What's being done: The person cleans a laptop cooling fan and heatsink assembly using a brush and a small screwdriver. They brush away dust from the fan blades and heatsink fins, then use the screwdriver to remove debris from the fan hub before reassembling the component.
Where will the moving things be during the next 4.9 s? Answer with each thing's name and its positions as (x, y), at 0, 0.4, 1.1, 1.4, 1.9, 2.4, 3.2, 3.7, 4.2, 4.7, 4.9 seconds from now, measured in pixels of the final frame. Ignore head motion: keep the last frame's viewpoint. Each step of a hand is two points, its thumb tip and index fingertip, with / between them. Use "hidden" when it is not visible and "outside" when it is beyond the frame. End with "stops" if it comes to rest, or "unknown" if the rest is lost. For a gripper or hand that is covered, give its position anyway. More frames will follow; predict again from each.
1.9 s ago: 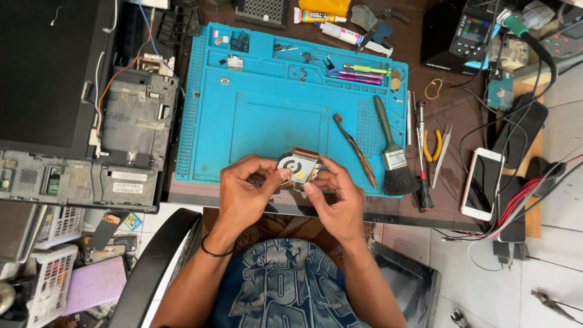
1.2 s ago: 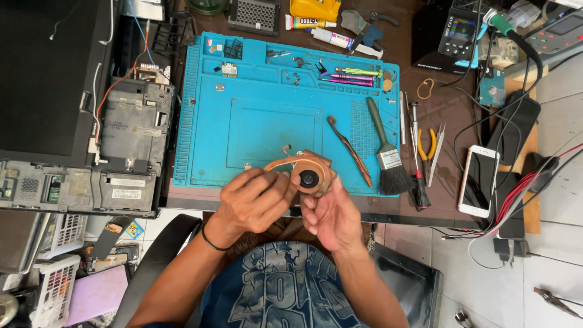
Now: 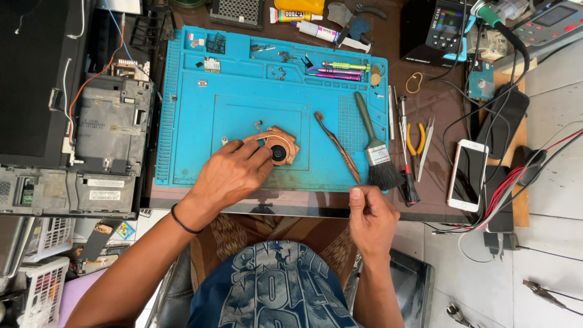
brown toothbrush: (338, 146) (338, 146) (334, 142) (328, 150) (344, 137) (350, 145) stops
left hand: (265, 158)/(264, 164) (257, 160)/(265, 157) (261, 176)/(271, 163) (262, 174)/(271, 165) (263, 171)/(271, 163) (261, 175)/(273, 161) (263, 174)/(276, 161) (261, 175)/(273, 162) stops
right hand: (359, 186)/(350, 197) (358, 175)/(349, 173) (348, 155)/(341, 148) (332, 161)/(336, 155) (357, 156)/(355, 137) (423, 145)/(429, 144) (424, 149)/(429, 147) (400, 132)/(409, 128) (418, 130)/(421, 127) (402, 121)/(409, 119) (401, 121)/(409, 119)

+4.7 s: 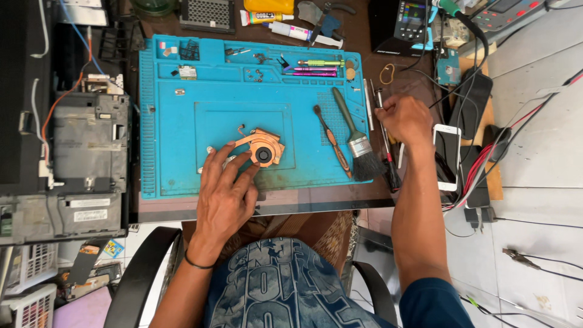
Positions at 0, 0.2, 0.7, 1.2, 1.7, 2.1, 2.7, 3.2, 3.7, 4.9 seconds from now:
copper laptop fan and heatsink assembly: (262, 149) (261, 151) (260, 151) (258, 152) (255, 153) (255, 152) (261, 152) (259, 158) (253, 166) (255, 167)
silver precision screwdriver with black cap: (381, 107) (381, 103) (392, 82) (316, 98) (317, 104) (309, 138) (311, 131) (314, 133) (304, 134) (312, 141)
left hand: (248, 177)/(259, 166) (248, 179)/(257, 167) (246, 180)/(256, 166) (245, 181)/(255, 168) (235, 171)/(236, 164) (258, 156)/(247, 146) (278, 167)/(253, 135) (274, 172)/(260, 135) (260, 165)/(248, 141) (270, 141)/(270, 143)
right hand: (379, 112)/(385, 110) (378, 113)/(385, 110) (373, 83)/(406, 58) (308, 97)/(322, 77) (309, 103)/(327, 85) (300, 144)/(321, 116) (304, 133)/(323, 112) (309, 136)/(325, 113) (298, 138)/(315, 113) (303, 145)/(326, 118)

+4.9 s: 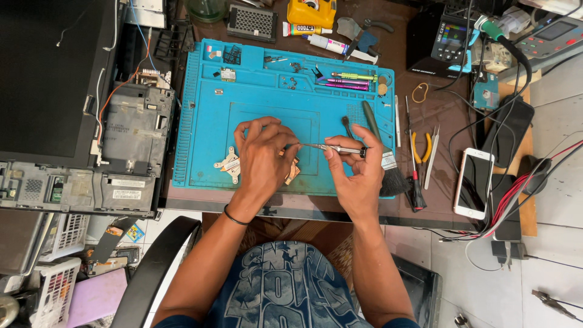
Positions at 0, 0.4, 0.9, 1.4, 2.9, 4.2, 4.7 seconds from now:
silver precision screwdriver with black cap: (340, 149) (339, 156) (322, 170) (314, 181) (280, 186) hidden hidden
left hand: (298, 145)/(298, 147) (299, 156)/(296, 159) (283, 190)/(274, 165) (274, 186)/(261, 171) (274, 186)/(264, 175) (265, 170)/(273, 166) (258, 168)/(271, 167)
right hand: (330, 152)/(356, 127) (326, 158)/(368, 130) (308, 175)/(346, 141) (301, 187)/(331, 154) (277, 192)/(289, 191) (279, 189)/(297, 185) (284, 189)/(289, 186)

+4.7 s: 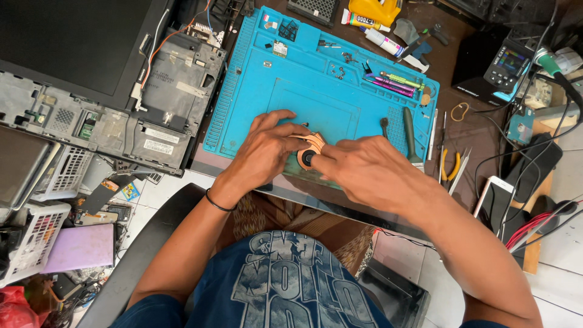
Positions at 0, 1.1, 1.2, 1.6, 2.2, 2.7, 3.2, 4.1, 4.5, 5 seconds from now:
silver precision screwdriver with black cap: hidden (385, 105) (385, 104) (388, 106) (403, 109) hidden hidden (340, 126) (336, 117) (335, 159)
left hand: (294, 149)/(308, 150) (302, 150)/(310, 145) (303, 150)/(310, 144) (300, 140)/(303, 130) (296, 137)/(301, 130) (273, 125)/(282, 117) (268, 124)/(277, 115) (319, 123)/(320, 131) (306, 106)/(306, 114) (294, 164)/(291, 168)
right hand: (324, 173)/(329, 172) (379, 105)/(390, 102) (381, 105)/(391, 100) (384, 107)/(395, 103) (396, 104)/(418, 95) (355, 97)/(358, 97) (364, 95)/(362, 94) (327, 119)/(322, 125) (317, 104)/(315, 107) (306, 178)/(334, 142)

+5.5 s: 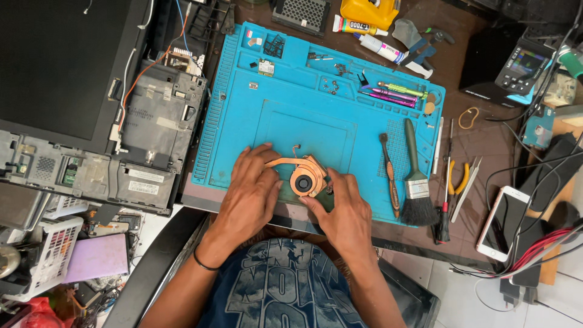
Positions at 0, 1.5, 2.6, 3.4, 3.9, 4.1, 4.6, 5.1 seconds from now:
silver precision screwdriver with black cap: (330, 189) (340, 186) (373, 198) (345, 206) (345, 216) (347, 212) (339, 196) (330, 194)
left hand: (282, 181)/(276, 185) (281, 184)/(275, 186) (282, 184)/(279, 184) (287, 195)/(287, 195) (288, 194)/(288, 196) (292, 200)/(292, 200) (301, 201)/(285, 179) (305, 200)/(286, 177)
right hand: (302, 200)/(329, 170) (325, 187)/(330, 179) (407, 201)/(408, 193) (354, 207)/(376, 206) (342, 219)/(367, 218) (342, 214)/(371, 211) (329, 197)/(350, 192) (317, 194)/(333, 186)

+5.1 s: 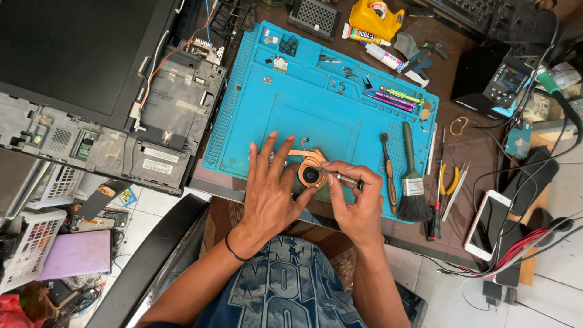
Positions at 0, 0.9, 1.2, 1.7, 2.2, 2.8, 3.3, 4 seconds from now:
copper laptop fan and heatsink assembly: (311, 169) (309, 174) (311, 171) (312, 171) (312, 172) (311, 175) (316, 170) (322, 157)
silver precision screwdriver with black cap: (342, 178) hidden hidden hidden hidden hidden (370, 145) hidden
left hand: (313, 188)/(297, 165) (312, 187)/(298, 167) (312, 189)/(298, 170) (313, 188)/(298, 169) (313, 188)/(299, 171) (313, 187)/(299, 170) (316, 192)/(300, 148) (283, 152)/(290, 149)
right hand: (329, 178)/(346, 170) (299, 157)/(320, 160) (311, 159)/(331, 162) (342, 170)/(327, 162) (318, 165)/(335, 163) (328, 164)/(322, 167) (374, 158)/(371, 147) (334, 175)/(335, 156)

